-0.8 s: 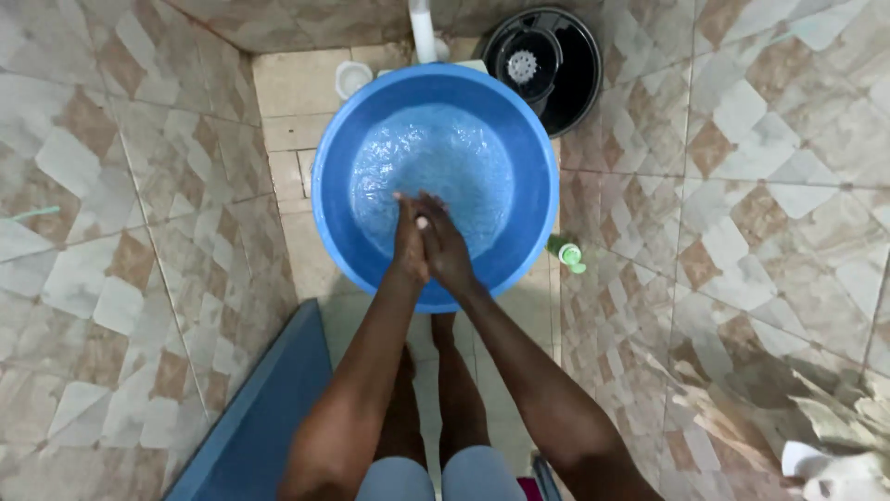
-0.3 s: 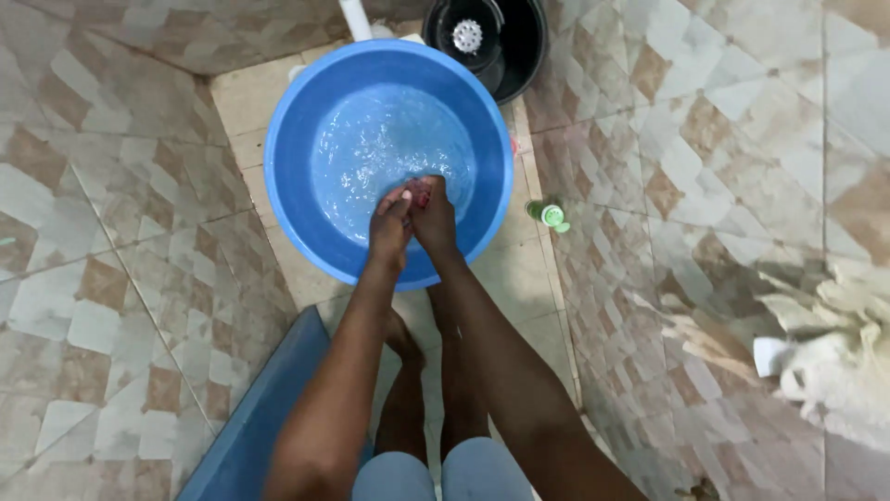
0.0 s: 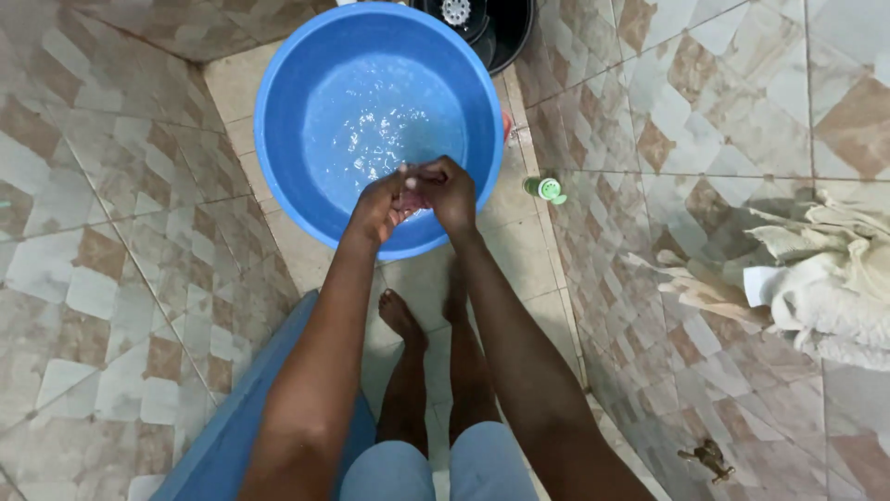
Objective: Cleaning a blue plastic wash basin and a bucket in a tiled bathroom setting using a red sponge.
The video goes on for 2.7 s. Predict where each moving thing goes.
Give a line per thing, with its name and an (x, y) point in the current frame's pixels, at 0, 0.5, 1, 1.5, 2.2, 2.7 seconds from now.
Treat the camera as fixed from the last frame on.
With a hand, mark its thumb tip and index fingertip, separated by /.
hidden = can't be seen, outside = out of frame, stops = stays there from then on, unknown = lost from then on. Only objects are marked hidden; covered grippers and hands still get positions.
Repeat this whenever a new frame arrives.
red sponge: (413, 196) (420, 174) (412, 131) (404, 81) (493, 147) (391, 127)
left hand: (403, 171)/(416, 172) (408, 181)/(401, 163) (396, 209)/(358, 160) (403, 199)/(392, 173) (414, 204)/(403, 180) (409, 197)/(395, 176)
right hand: (407, 182)/(417, 175) (440, 176)/(444, 153) (445, 162)/(425, 130) (391, 137)/(394, 92) (473, 177)/(479, 134) (412, 171)/(390, 135)

